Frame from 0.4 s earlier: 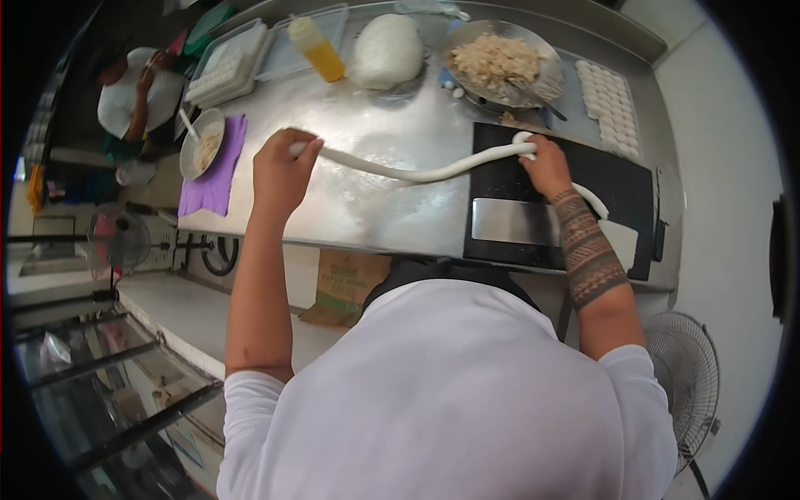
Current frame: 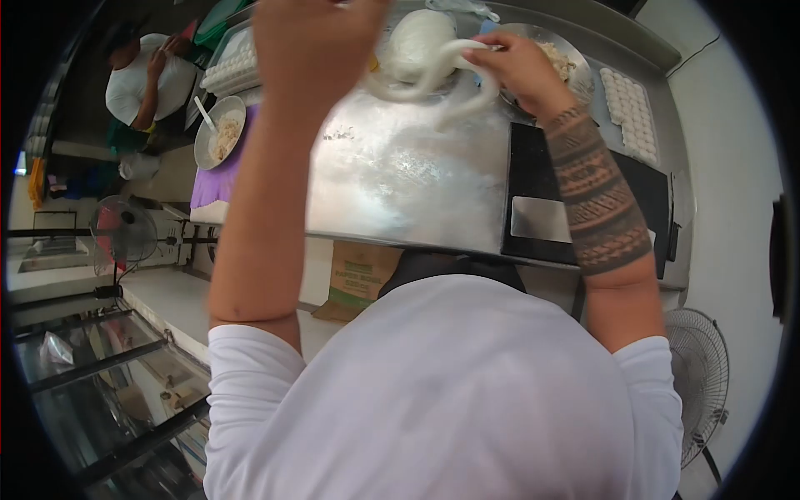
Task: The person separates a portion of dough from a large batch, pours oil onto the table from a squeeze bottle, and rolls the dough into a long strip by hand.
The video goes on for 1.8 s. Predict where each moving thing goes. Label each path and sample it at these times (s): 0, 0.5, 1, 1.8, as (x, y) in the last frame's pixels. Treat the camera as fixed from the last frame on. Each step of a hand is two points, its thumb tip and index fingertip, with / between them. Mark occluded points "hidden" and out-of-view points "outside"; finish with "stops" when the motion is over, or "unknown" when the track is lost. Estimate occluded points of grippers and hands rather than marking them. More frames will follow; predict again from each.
long white dough strip: (435, 69) (406, 115) stops
cleaver with green handle: (548, 220) (548, 220) (547, 222) (548, 281)
left hand: outside (367, 221)/(367, 199) (410, 192)/(403, 172) (382, 27)/(349, 19)
right hand: (468, 57)/(472, 51) (590, 241)/(597, 219) (576, 255)/(581, 232) (535, 326)/(540, 317)

